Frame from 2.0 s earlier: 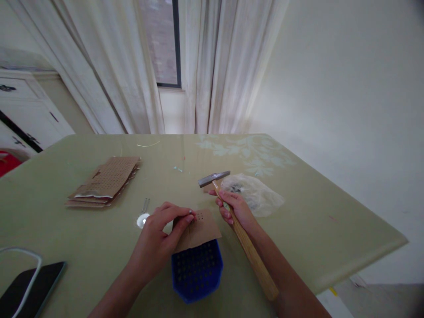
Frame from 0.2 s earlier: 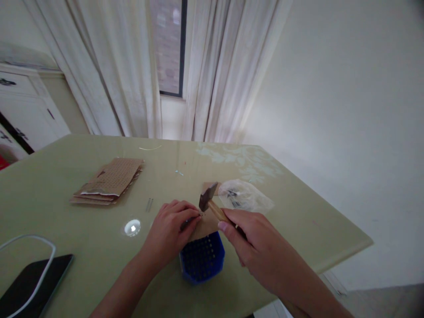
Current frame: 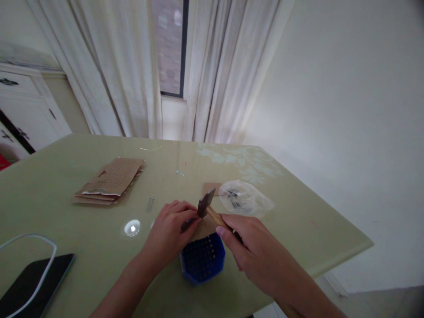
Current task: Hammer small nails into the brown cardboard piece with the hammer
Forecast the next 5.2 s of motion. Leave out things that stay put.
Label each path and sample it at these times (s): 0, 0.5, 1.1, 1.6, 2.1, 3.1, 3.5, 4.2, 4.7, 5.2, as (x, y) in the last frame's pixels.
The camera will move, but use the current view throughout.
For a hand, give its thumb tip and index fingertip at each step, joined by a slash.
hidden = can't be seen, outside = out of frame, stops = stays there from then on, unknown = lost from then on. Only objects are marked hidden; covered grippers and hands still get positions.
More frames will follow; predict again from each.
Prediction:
hammer with wooden handle: (237, 237) (234, 242) (238, 229) (237, 220) (237, 223) stops
small steel nail: (152, 205) (152, 205) (152, 205) (163, 213) (164, 206) (203, 213) stops
left hand: (198, 218)/(202, 221) (204, 226)/(202, 214) (203, 225)/(202, 213) (161, 203)/(160, 204) (179, 198)/(179, 197) (202, 209)/(205, 213) stops
right hand: (218, 225)/(225, 245) (214, 231)/(213, 242) (216, 222)/(224, 240) (217, 189)/(212, 192) (218, 188)/(213, 190) (215, 191)/(211, 194) stops

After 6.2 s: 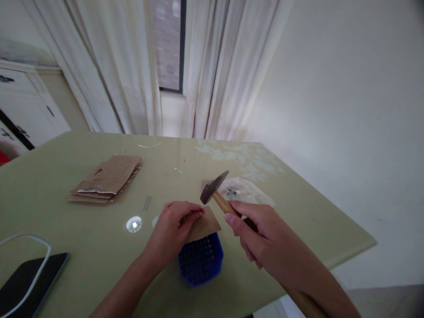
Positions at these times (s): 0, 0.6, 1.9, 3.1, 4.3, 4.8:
hammer with wooden handle: (247, 225) (245, 233) (232, 241) (238, 221) stops
small steel nail: (203, 212) (202, 213) hidden (195, 219) stops
small steel nail: (148, 203) (148, 203) (148, 203) (152, 201) (199, 210) (200, 209)
left hand: (198, 210)/(203, 214) (199, 212)/(205, 218) (192, 208)/(202, 215) (147, 201)/(148, 206) (197, 211)/(197, 212) (197, 211)/(199, 211)
right hand: (226, 215)/(235, 237) (223, 222)/(232, 245) (212, 232)/(218, 251) (219, 188)/(214, 191) (216, 190)/(210, 193) (215, 188)/(210, 191)

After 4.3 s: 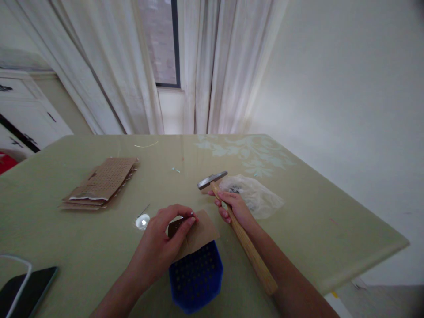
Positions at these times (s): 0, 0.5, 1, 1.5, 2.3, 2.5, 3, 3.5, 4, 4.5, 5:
hammer with wooden handle: (238, 230) (239, 229) (252, 247) (239, 257) (227, 262) (228, 258) (241, 219) (241, 227) (237, 230) stops
small steel nail: (144, 210) (144, 210) (144, 210) (144, 210) (144, 210) (144, 210) (148, 207) (152, 205) (195, 216) (198, 219) (199, 218)
left hand: (191, 218)/(192, 218) (192, 218)/(194, 218) (194, 219)/(197, 219) (195, 221)/(201, 222) (201, 231)/(201, 221) (202, 230)/(200, 221) (177, 202)/(180, 198) (151, 202)/(153, 206) (194, 215)/(196, 218) stops
right hand: (214, 192)/(209, 194) (213, 190)/(208, 192) (224, 221)/(236, 251) (213, 241)/(221, 271) (206, 248)/(206, 271) (205, 243)/(207, 268) (218, 180)/(212, 184) (218, 188)/(214, 191) (215, 191)/(210, 194) stops

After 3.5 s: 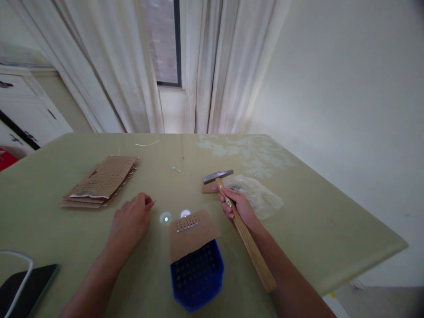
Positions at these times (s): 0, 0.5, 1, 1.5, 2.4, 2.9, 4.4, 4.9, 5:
hammer with wooden handle: (241, 227) (237, 229) (236, 230) (236, 230) (235, 230) (235, 230) (251, 256) (252, 252) (246, 258)
small steel nail: (152, 203) (196, 215) (199, 218) (200, 217) (200, 218) (200, 218) (199, 223) hidden hidden
left hand: (151, 201)/(153, 204) (195, 214)/(196, 217) (194, 213)/(199, 218) (194, 214)/(199, 218) (195, 213)/(199, 218) (195, 214)/(199, 216) (198, 218)/(205, 224) (207, 232)/(205, 212) (206, 232)/(205, 214)
right hand: (219, 188)/(214, 190) (216, 190)/(210, 193) (214, 190)/(208, 192) (214, 191)/(208, 194) (214, 191)/(208, 194) (213, 192)/(207, 195) (219, 239)/(232, 267) (215, 237)/(222, 263) (215, 241)/(222, 267)

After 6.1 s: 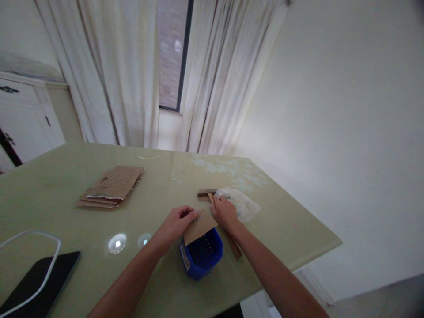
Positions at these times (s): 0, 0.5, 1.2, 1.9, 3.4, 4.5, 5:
small perforated brown cardboard piece: (199, 226) (202, 222) (192, 198) (191, 203) (188, 193) (184, 202) (186, 201)
left hand: (201, 211)/(200, 218) (192, 198)/(197, 206) (179, 204)/(180, 203) (175, 201)/(185, 201) (149, 211)/(147, 211) (175, 204)/(184, 205) (178, 198)/(181, 197)
right hand: (209, 206)/(212, 199) (199, 207)/(203, 210) (186, 194)/(189, 195) (183, 200)/(190, 200) (187, 188)/(190, 192) (183, 202)/(187, 198) (183, 198)/(185, 196)

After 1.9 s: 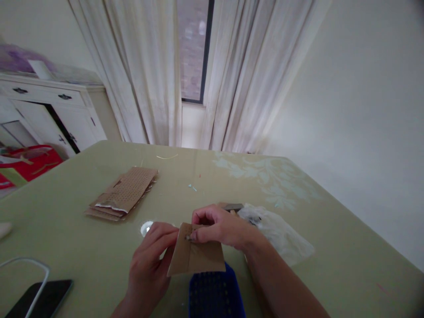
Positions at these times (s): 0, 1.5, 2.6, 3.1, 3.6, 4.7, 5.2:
small perforated brown cardboard piece: (196, 249) (193, 229) (183, 249) (189, 245) (194, 222) (177, 248) (175, 247)
left hand: (175, 237)/(189, 239) (155, 229)/(154, 226) (175, 242)/(188, 246) (181, 231)/(185, 230) (152, 211)/(151, 206) (184, 242)/(184, 246) (182, 240)/(181, 247)
right hand: (183, 244)/(198, 235) (194, 218)/(199, 221) (182, 250)/(193, 234) (186, 237)/(192, 229) (195, 216)/(200, 212) (189, 237)/(190, 225) (185, 245)/(188, 228)

